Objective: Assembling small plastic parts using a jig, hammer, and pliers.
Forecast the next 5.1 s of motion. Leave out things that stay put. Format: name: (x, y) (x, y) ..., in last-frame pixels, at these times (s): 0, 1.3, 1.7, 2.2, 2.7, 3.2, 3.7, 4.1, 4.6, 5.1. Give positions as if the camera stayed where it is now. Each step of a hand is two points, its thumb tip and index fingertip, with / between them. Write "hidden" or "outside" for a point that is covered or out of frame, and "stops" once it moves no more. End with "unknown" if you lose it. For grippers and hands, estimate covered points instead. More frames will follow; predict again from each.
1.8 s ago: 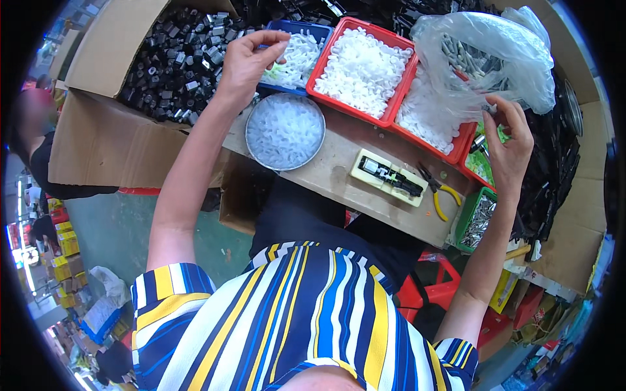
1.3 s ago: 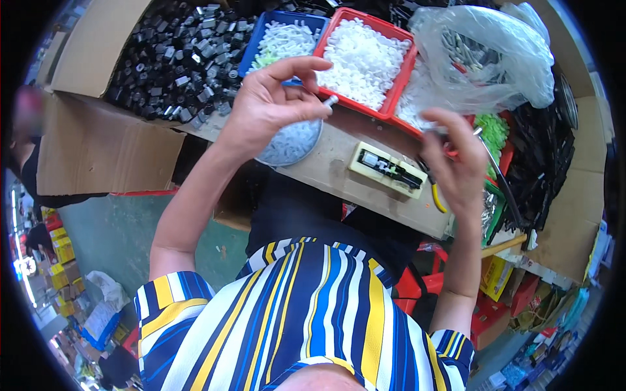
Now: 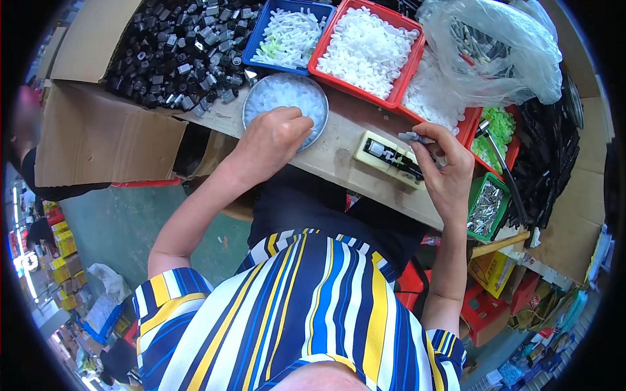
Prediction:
black plastic cover shell: hidden hidden hidden hidden hidden hidden (515, 134) (431, 150) (389, 157) (393, 157)
grey cylinder with metal rod: (413, 137) (411, 176) (413, 170) stops
small white plastic piece: (402, 136) (404, 173) hidden hidden hidden hidden hidden hidden hidden hidden
left hand: (305, 131)/(304, 125) (382, 150)/(382, 143) (390, 162)/(396, 149) (389, 163)/(396, 151) (392, 169)/(403, 162) (394, 167)/(403, 158) (400, 166)/(410, 146) (415, 146)/(419, 139) (371, 133)/(369, 119) (380, 151)/(379, 136)
right hand: (416, 144)/(418, 130) (401, 182)/(413, 167) (422, 186)/(434, 174) (420, 184)/(429, 173) (415, 182)/(421, 172) (512, 148)/(517, 138) (509, 143)/(516, 126) (435, 168)/(447, 142) (397, 173)/(404, 156) (393, 170)/(400, 153)

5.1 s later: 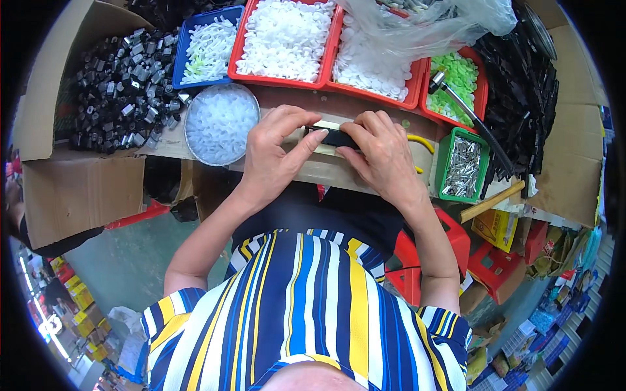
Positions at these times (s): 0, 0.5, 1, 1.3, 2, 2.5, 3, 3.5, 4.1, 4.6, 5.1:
black plastic cover shell: (338, 138) (339, 140) (335, 139) (341, 140) (343, 141) (365, 128) (373, 127) (376, 134) (333, 137) (339, 138) (320, 141)
left hand: (319, 135)/(316, 120) (325, 148)/(323, 131) (322, 150)/(318, 133) unknown
right hand: (345, 151)/(347, 131) (344, 152)/(346, 132) (344, 152)/(346, 130) (345, 153)/(347, 131) (352, 155)/(359, 124) (367, 141)/(376, 121) (379, 146)/(389, 127) (378, 152)/(389, 135) (347, 151)/(353, 130) (351, 154)/(355, 133) (436, 112)/(444, 97)

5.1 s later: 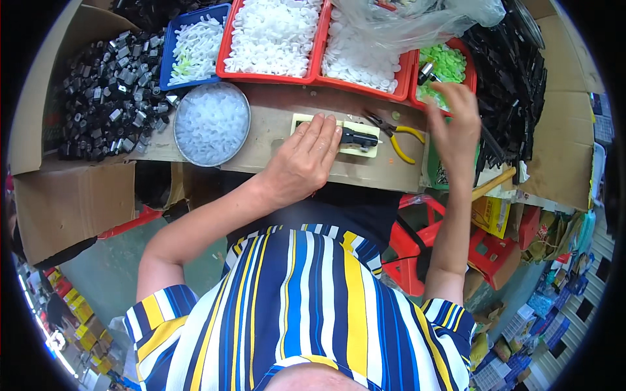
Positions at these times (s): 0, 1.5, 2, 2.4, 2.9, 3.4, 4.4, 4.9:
small hammer with black grip: (482, 130) (393, 161) (359, 137) (353, 139) (385, 159) (387, 142) (465, 103) (465, 103)
left hand: (326, 154)/(334, 129) (326, 150)/(336, 125) (327, 170)/(336, 146) (326, 176)/(334, 152) (307, 163)/(314, 143) (321, 157)/(329, 133) (330, 145)/(350, 121) (336, 150)/(345, 126)
right hand: (427, 103)/(435, 89) (393, 167)/(395, 146) (365, 148)/(363, 120) (355, 152)/(350, 128) (374, 164)/(379, 142) (388, 154)/(392, 132) (409, 140)/(416, 131) (405, 151)/(407, 146)

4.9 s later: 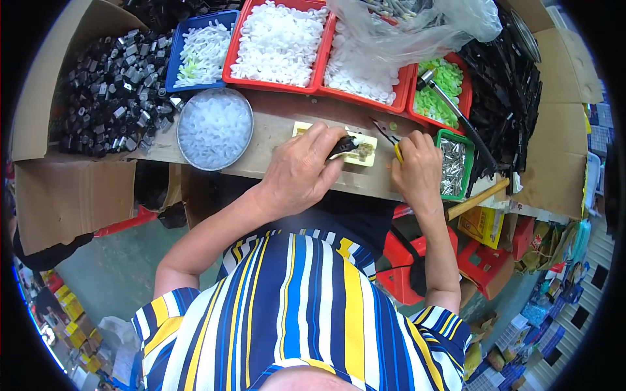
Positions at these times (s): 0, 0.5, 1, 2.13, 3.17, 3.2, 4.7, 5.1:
yellow-handled pliers: (396, 146) (386, 166) (381, 189) (381, 144) (387, 147) stops
black plastic housing with gears: (340, 148) (360, 153) (317, 201) hidden hidden hidden hidden hidden
black plastic cover shell: (340, 145) (357, 151) (318, 199) hidden hidden hidden hidden hidden
black plastic housing shell: hidden hidden hidden hidden (333, 102) (341, 118) (338, 145) (329, 142)
small chrome cap: hidden hidden hidden hidden (159, 120) (159, 119) (316, 139) (311, 138)
left hand: (334, 159)/(343, 136) (359, 164)/(353, 150) (341, 174)/(348, 207) (177, 132)/(170, 118) (161, 127)/(156, 113) (160, 126)/(157, 111) (312, 150)/(314, 122) (304, 133)/(305, 127)
right hand: (400, 161)/(402, 156) (393, 182)/(386, 171) (386, 197)/(384, 193) (384, 124)/(382, 101) (344, 80)/(317, 66) (352, 105)/(328, 93) (324, 151)/(326, 133) (319, 145)/(321, 130)

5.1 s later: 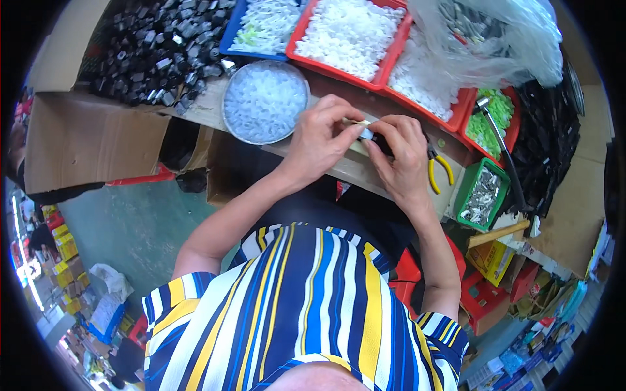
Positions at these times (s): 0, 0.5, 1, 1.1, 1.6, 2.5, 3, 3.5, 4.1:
white plastic gear: hidden hidden hidden hidden hidden hidden hidden (399, 113) (391, 131)
thin metal pin: hidden hidden hidden hidden hidden hidden hidden (409, 120) (395, 132)
left hand: (358, 128)/(361, 121) (372, 133)/(370, 123) (362, 130)/(360, 126) (361, 132)/(358, 127) (366, 85)/(365, 76) (361, 42)/(362, 34) (371, 40)/(367, 35) (393, 111)/(393, 107) (384, 131)/(384, 125)
right hand: (370, 144)/(375, 129) (384, 141)/(384, 124) (381, 147)/(386, 131) (410, 151)/(417, 138) (485, 190)/(488, 187) (483, 183)/(486, 181) (491, 184)/(494, 181) (419, 129)/(423, 123) (405, 137)/(407, 128)

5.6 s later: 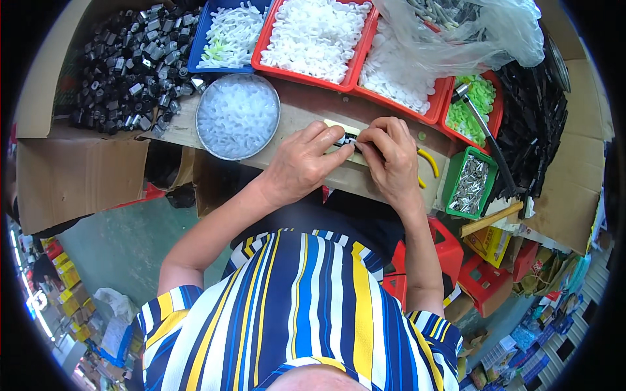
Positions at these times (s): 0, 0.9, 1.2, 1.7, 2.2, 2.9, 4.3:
translucent plastic gear: hidden hidden hidden hidden hidden (388, 106) (374, 135)
thin metal pin: hidden hidden hidden hidden (435, 140) (392, 122) (376, 139)
left hand: (332, 159)/(349, 146) (360, 125)/(371, 116) (395, 91)/(398, 91) (395, 92)/(394, 85) (386, 106)/(389, 96) (380, 108)/(384, 101) (361, 144)/(368, 135)
right hand: (361, 146)/(364, 140) (473, 174)/(476, 170) (471, 173)/(473, 171) (467, 167)/(470, 165) (440, 149)/(444, 147) (395, 133)/(402, 131) (378, 144)/(384, 139)

